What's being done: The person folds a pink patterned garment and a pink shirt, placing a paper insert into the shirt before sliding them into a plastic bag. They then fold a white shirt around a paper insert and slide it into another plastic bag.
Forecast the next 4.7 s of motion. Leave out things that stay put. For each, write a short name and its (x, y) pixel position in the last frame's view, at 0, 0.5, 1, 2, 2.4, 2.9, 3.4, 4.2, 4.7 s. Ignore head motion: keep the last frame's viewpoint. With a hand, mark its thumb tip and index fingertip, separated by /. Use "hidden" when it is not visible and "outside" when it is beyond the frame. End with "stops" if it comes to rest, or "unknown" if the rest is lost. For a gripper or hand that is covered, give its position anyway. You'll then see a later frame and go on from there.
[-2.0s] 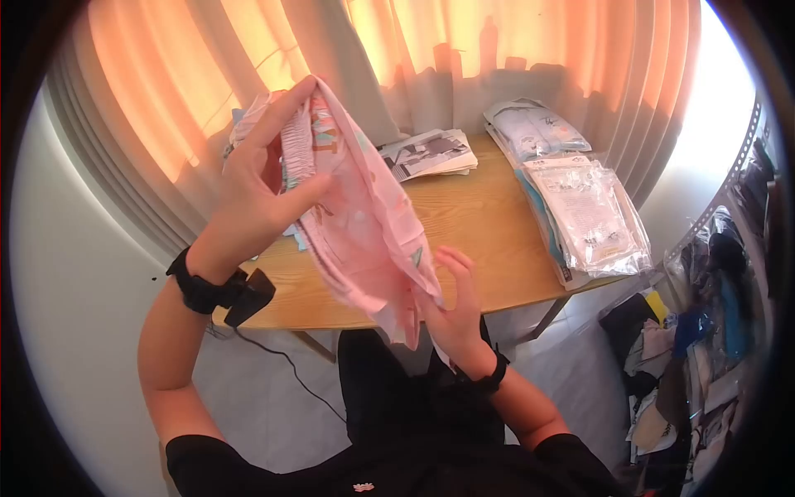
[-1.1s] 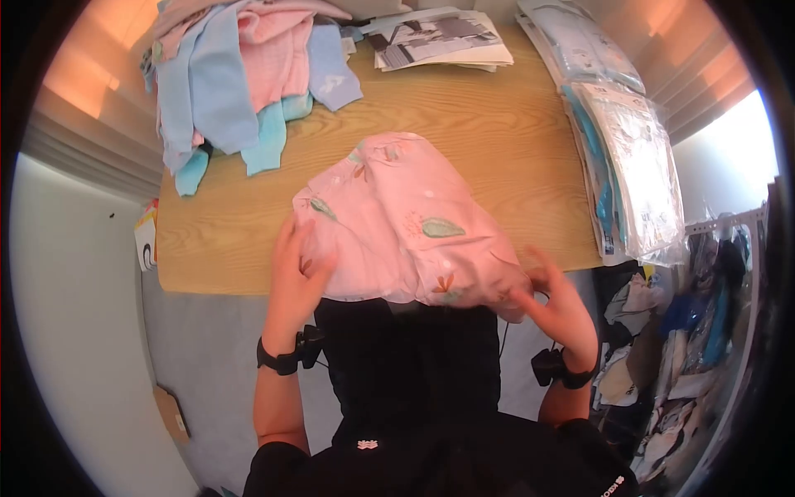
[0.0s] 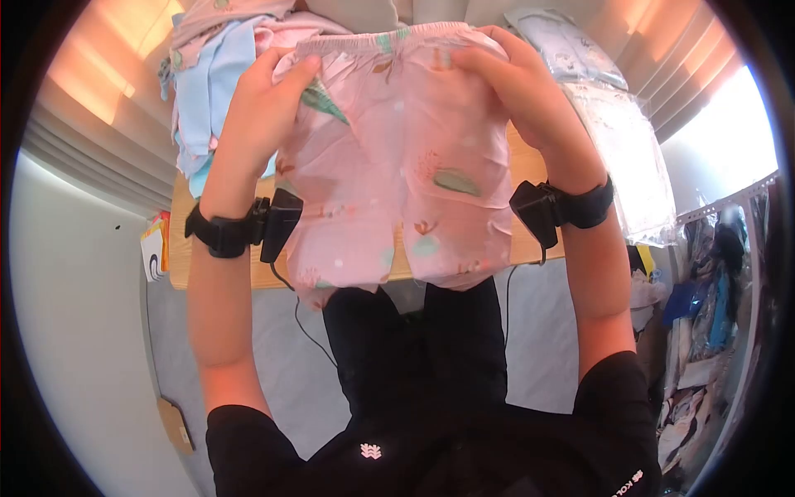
pink patterned pants: (400, 155) (397, 200) (455, 299) (451, 343) (495, 314) (518, 297) (489, 284) (491, 297) (529, 304)
left hand: (312, 60)/(311, 67) (394, 37)/outside outside (401, 331)/(368, 299) (418, 335)/(413, 320) (399, 325)/(406, 317) (391, 326)/(392, 317) (395, 365)/(394, 347) (398, 368)/(397, 351)
right hand: (457, 58)/(456, 48) (442, 42)/outside unknown

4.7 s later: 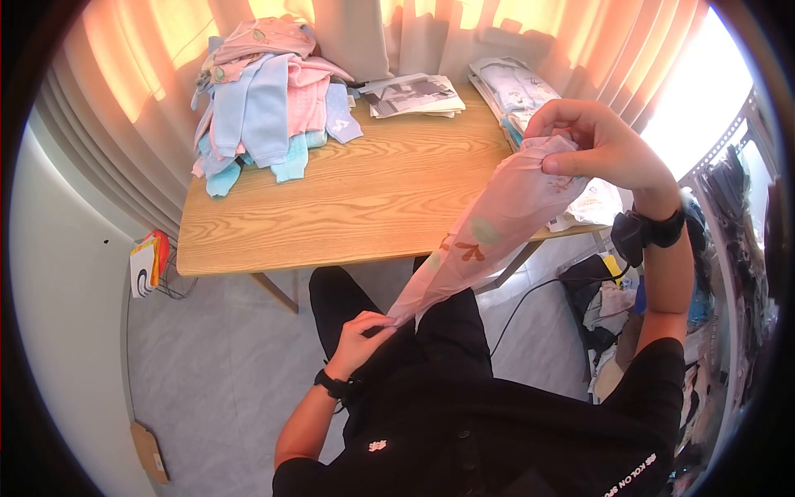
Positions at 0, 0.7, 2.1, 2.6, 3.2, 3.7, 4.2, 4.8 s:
pink patterned pants: (491, 224) (520, 176) (386, 222) (407, 214) (404, 160) (377, 213) (326, 215) (279, 221)
left hand: (393, 335)/(392, 319) (435, 302)/(432, 292) (313, 263)/(291, 243) (403, 254)/(386, 215) (349, 198)/(358, 186) (331, 202)/(336, 192) (287, 203)/(269, 192) (234, 117)/(231, 102)
right hand: (545, 171)/(529, 141) (589, 85)/(561, 52) (473, 181)/(481, 175) (500, 186)/(476, 182) (449, 110)/(421, 112) (421, 236)/(416, 222) (435, 257)/(417, 250) (424, 216)/(425, 200)

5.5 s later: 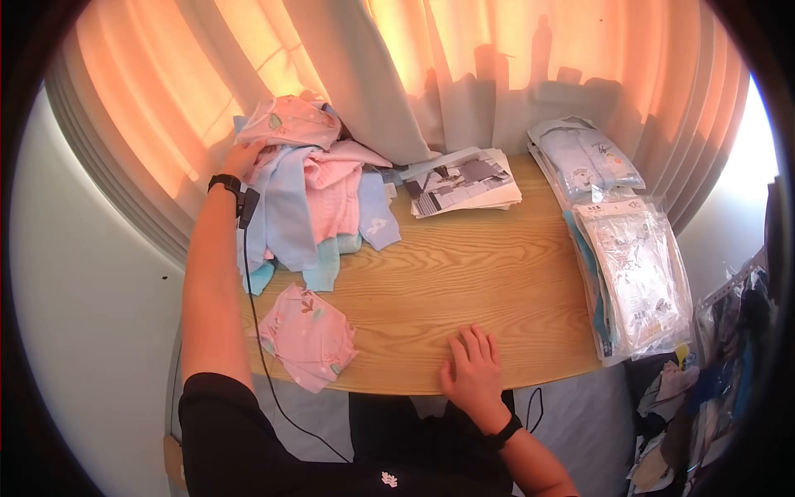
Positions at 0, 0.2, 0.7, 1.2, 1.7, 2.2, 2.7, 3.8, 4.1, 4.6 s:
pink patterned pants: (307, 335) (307, 335) (307, 335) (307, 335) (307, 335) (307, 335) (307, 335) (286, 311) (267, 304) (267, 304)
pink patterned shirt: (292, 122) (293, 121) (297, 122) (462, 313) (458, 367) (474, 433) (440, 420) (450, 343) stops
left hand: (266, 142)/(261, 150) (266, 151)/(262, 155) (263, 134)/(259, 113) (437, 331)/(462, 314) (440, 427)/(446, 420) (431, 419)/(423, 405) (359, 383)/(321, 341) (306, 356)/(290, 335) (410, 398)/(387, 372) (388, 343)/(355, 304)
right hand: (451, 362)/(455, 340) (451, 363)/(456, 340) (453, 362)/(456, 340) (444, 370)/(466, 338) (484, 396)/(493, 362) (524, 466)/(521, 401) (624, 357)/(635, 339) (451, 331)/(467, 294) (456, 335)/(469, 294) (494, 302)/(519, 268)

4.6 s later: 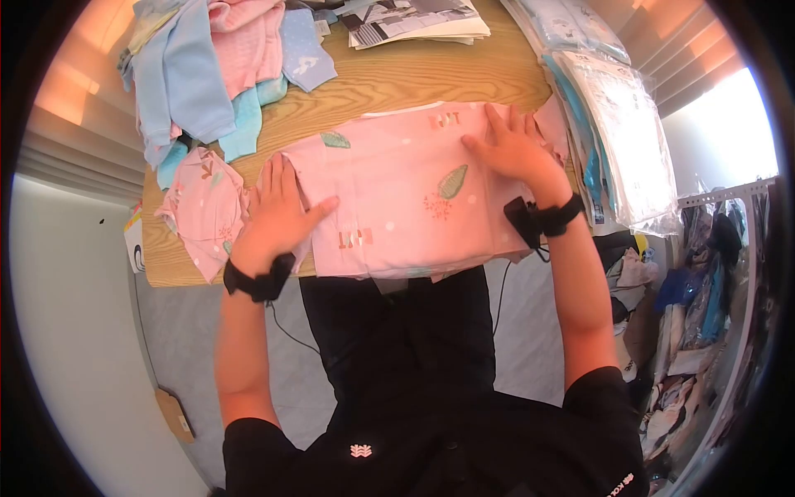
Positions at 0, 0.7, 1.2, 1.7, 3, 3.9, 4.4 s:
pink patterned shirt: (410, 193) (403, 172) (405, 171) (405, 171) (405, 171) (405, 171) (382, 194)
printed paper insert: (412, 20) (412, 20) (412, 20) (399, 12) (415, 131) (389, 134) (364, 197)
left hand: (333, 204)/(284, 162) (310, 144)/(299, 112) (266, 95)/(294, 91) stops
right hand: (464, 144)/(491, 107) (444, 143)/(459, 95) (421, 86)/(420, 65) (388, 16)/(393, 30) (473, 146)/(475, 142) (403, 206)/(416, 151) (528, 141)/(546, 119)

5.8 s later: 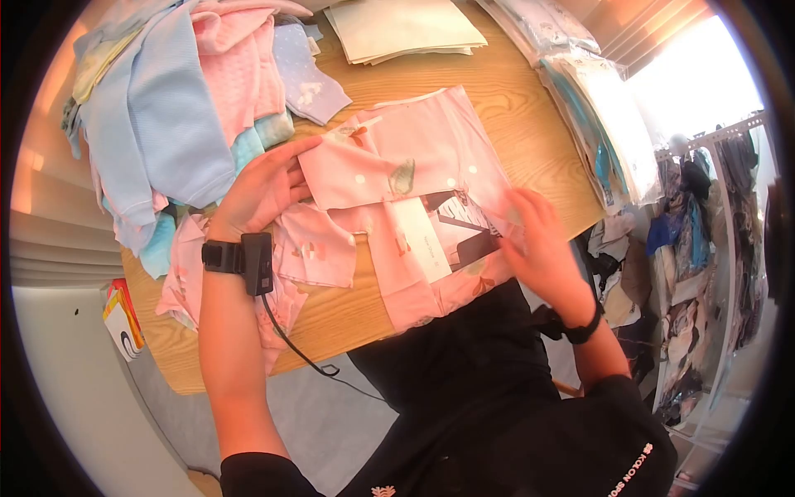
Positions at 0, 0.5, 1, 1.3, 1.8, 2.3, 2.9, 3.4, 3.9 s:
pink patterned shirt: (410, 180) (417, 184) (412, 189) (394, 186) (403, 185) (428, 188) (446, 188) stops
left hand: (286, 147)/(321, 142) (285, 146)/(317, 143) (281, 201)/(253, 200) (305, 253)/(280, 258) (228, 214)/(214, 209) (406, 84)/(346, 60) (496, 127)/(459, 108) (423, 284)/(397, 285) (458, 310)/(421, 279)
right hand: (507, 243)/(509, 199) (532, 287)/(534, 262) (483, 288)/(467, 247) (452, 250)/(437, 197) (451, 246)/(442, 199) (455, 245)/(448, 202) (503, 181)/(510, 136) (509, 161)/(488, 137) (504, 154)/(492, 136)

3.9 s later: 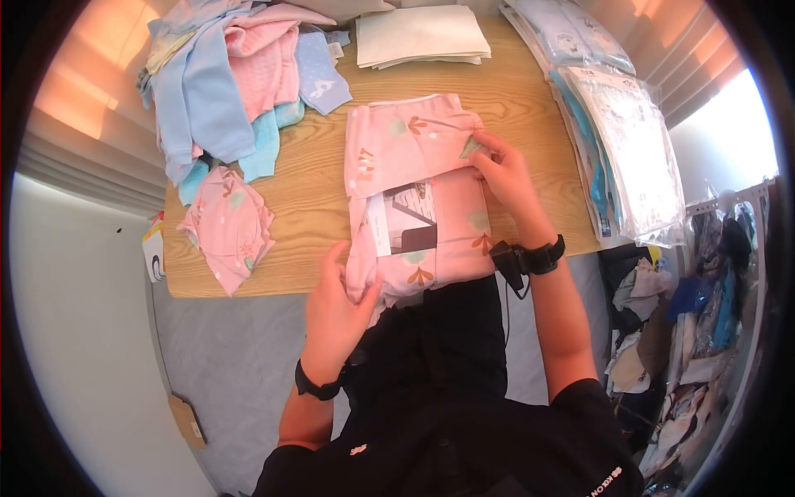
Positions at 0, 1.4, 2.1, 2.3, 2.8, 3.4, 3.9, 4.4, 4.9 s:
pink patterned shirt: (414, 180) (425, 188) (410, 191) (445, 181) (420, 170) (385, 195) (379, 191) stops
left hand: (375, 284)/(345, 245) (390, 240)/(384, 212) (362, 183)/(365, 171) (332, 162)/(354, 153) (304, 177)/(299, 167) (281, 178)/(274, 171) stops
right hand: (473, 157)/(472, 140) (385, 199)/(383, 151) (419, 168)/(427, 138) (362, 185)/(360, 146) (381, 199)/(369, 172) (377, 177)/(383, 158) (400, 164)/(400, 143) (393, 174)/(385, 158) (399, 174)/(393, 163)

